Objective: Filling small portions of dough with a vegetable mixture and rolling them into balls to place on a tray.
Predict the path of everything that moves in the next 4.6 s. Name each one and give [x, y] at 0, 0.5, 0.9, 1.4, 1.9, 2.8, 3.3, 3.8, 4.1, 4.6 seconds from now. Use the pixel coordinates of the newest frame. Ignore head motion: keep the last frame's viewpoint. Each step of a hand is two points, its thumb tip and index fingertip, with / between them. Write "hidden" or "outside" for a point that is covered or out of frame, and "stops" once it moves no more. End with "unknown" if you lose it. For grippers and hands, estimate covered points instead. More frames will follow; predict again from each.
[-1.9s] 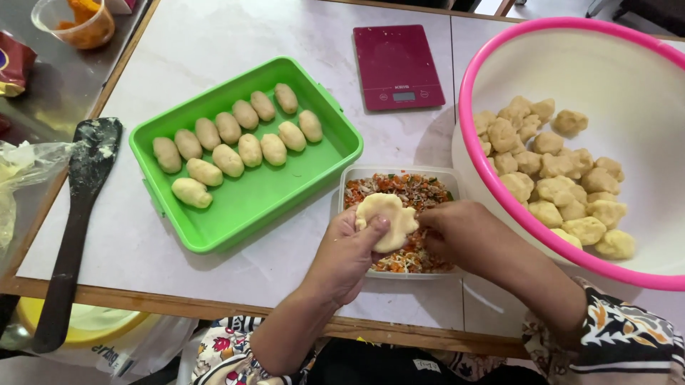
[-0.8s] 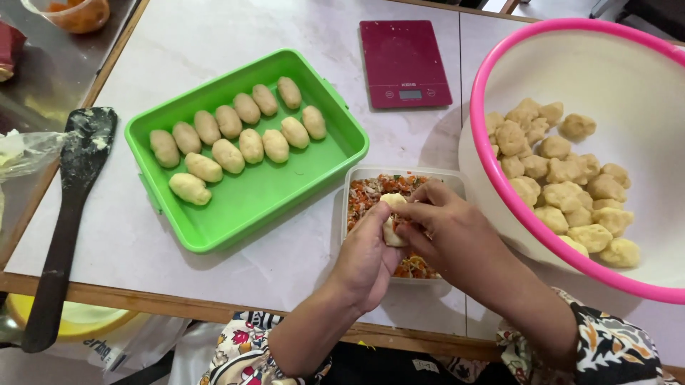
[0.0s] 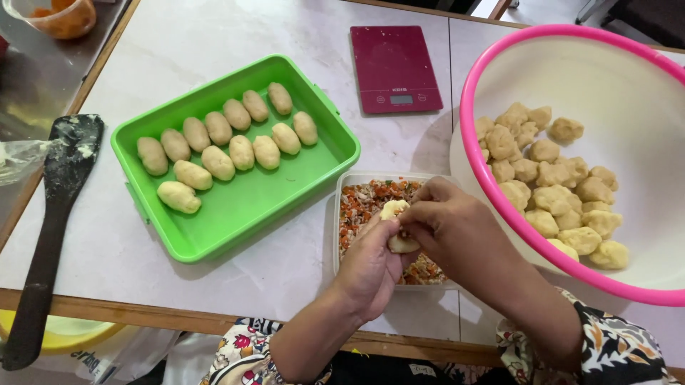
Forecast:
pale yellow dough piece: [398, 226] [406, 204] [400, 201] [393, 196] [398, 195] [383, 186] [395, 201] [393, 201] [389, 194] [383, 191]
left hand: [399, 222]/[407, 213] [397, 191]/[418, 184] [384, 179]/[414, 174] [371, 178]/[404, 174] [394, 189]/[404, 170] [373, 181]/[384, 167] [390, 194]/[403, 181] [399, 198]/[404, 182] [391, 196]/[392, 176] [394, 200]/[393, 179]
right hand: [405, 229]/[399, 222] [410, 209]/[409, 203] [402, 209]/[406, 165] [396, 224]/[398, 174] [418, 191]/[413, 165] [417, 236]/[423, 238] [409, 202]/[404, 192] [418, 198]/[415, 192] [427, 231]/[419, 215] [393, 213]/[394, 183]

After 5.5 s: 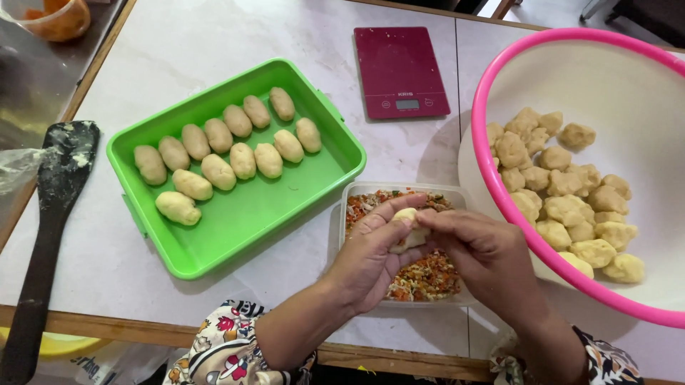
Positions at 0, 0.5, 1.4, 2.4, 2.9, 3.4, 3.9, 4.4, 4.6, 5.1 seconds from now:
pale yellow dough piece: [408, 230] [412, 233] [408, 221] [421, 218] [413, 230] [413, 231] [417, 220] [419, 232] [417, 235] [418, 221]
left hand: [414, 222]/[423, 200] [403, 226]/[412, 201] [383, 204]/[410, 187] [427, 237]/[428, 186] [422, 222]/[433, 190] [426, 235]/[438, 212] [426, 226]/[439, 197] [429, 233]/[440, 204] [420, 232]/[433, 198] [421, 222]/[424, 189]
right hand: [431, 237]/[418, 217] [427, 224]/[422, 217] [404, 242]/[403, 206] [440, 240]/[433, 213] [428, 235]/[420, 213] [424, 247]/[431, 240] [426, 224]/[423, 215] [437, 242]/[434, 222] [439, 249]/[436, 231] [441, 223]/[425, 196]

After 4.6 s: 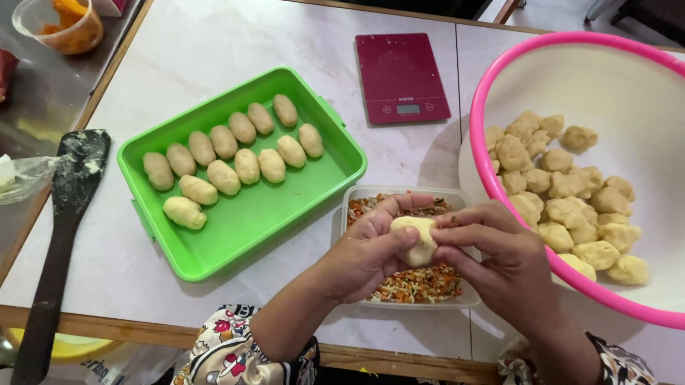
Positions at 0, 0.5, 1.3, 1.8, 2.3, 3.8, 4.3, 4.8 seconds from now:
pale yellow dough piece: [415, 238] [417, 224] [408, 238] [418, 220] [429, 232] [454, 233] [459, 238] [450, 225]
left hand: [418, 235]/[431, 202] [419, 226]/[422, 193] [423, 243]/[392, 164] [422, 233]/[433, 195] [434, 249]/[423, 181] [399, 218]/[399, 185] [380, 201]/[380, 181] [438, 249]/[414, 185]
right hand: [437, 252]/[434, 234] [439, 226]/[424, 199] [421, 247]/[414, 221] [425, 234]/[426, 221] [428, 242]/[423, 203] [473, 195]/[450, 214] [482, 212]/[452, 222] [476, 202]/[456, 194]

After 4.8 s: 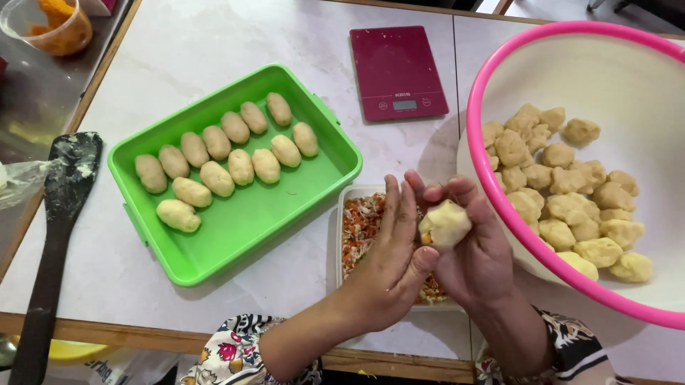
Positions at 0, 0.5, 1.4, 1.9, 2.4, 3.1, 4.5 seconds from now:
pale yellow dough piece: [445, 226] [430, 229] [412, 232] [401, 230] [404, 240] [432, 227] [463, 249]
left hand: [433, 251]/[408, 184] [412, 239]/[430, 199] [406, 233]/[427, 201] [413, 236]/[426, 207] [399, 231]/[411, 186] [327, 181]/[360, 169] [374, 202]/[394, 187]
right hand: [471, 202]/[451, 194] [472, 227]/[439, 200] [428, 237]/[427, 211] [412, 252]/[404, 218] [395, 263]/[393, 206] [456, 221]/[427, 185] [466, 227]/[448, 244]

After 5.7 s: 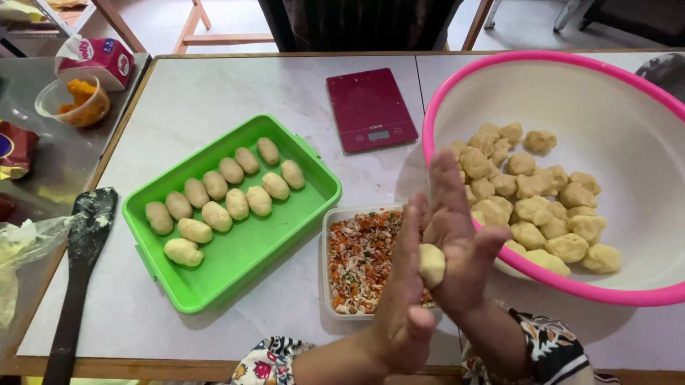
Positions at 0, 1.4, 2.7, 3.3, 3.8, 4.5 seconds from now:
pale yellow dough piece: [429, 265] [384, 247] [361, 238] [374, 243] [370, 244] [368, 233]
left hand: [405, 303]/[408, 205] [382, 247]/[398, 214] [356, 227]/[373, 215] [382, 270]/[354, 191] [374, 237]/[391, 215] [362, 231]/[361, 191]
right hand: [507, 246]/[449, 160] [390, 242]/[385, 227] [372, 267]/[379, 215] [385, 255]/[374, 224] [386, 258]/[379, 238] [387, 247]/[371, 212]

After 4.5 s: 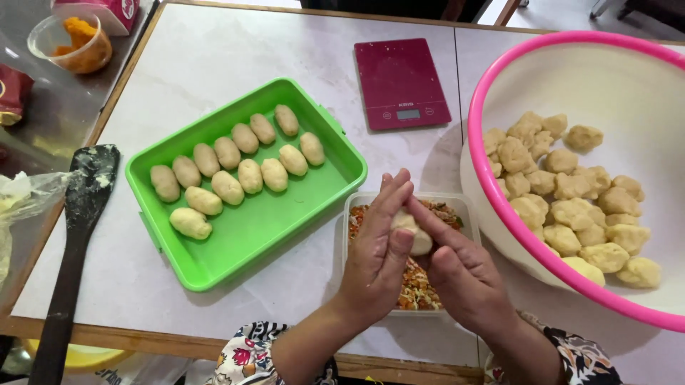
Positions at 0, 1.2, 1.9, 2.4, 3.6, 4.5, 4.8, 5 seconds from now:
pale yellow dough piece: [411, 232] [403, 249] [407, 220] [408, 226] [411, 232] [407, 239] stops
left hand: [409, 232]/[408, 183] [405, 234]/[404, 178] [406, 236]/[417, 204] [404, 228]/[420, 199] [404, 229]/[420, 196] [408, 229]/[424, 209] [408, 230]/[414, 213] [417, 241]/[416, 214]
right hand: [432, 250]/[412, 206] [423, 259]/[412, 222] [418, 245]/[414, 223] [429, 251]/[430, 210] [420, 258]/[422, 228] [419, 244]/[420, 229] [422, 242]/[413, 222] [420, 246]/[415, 226]

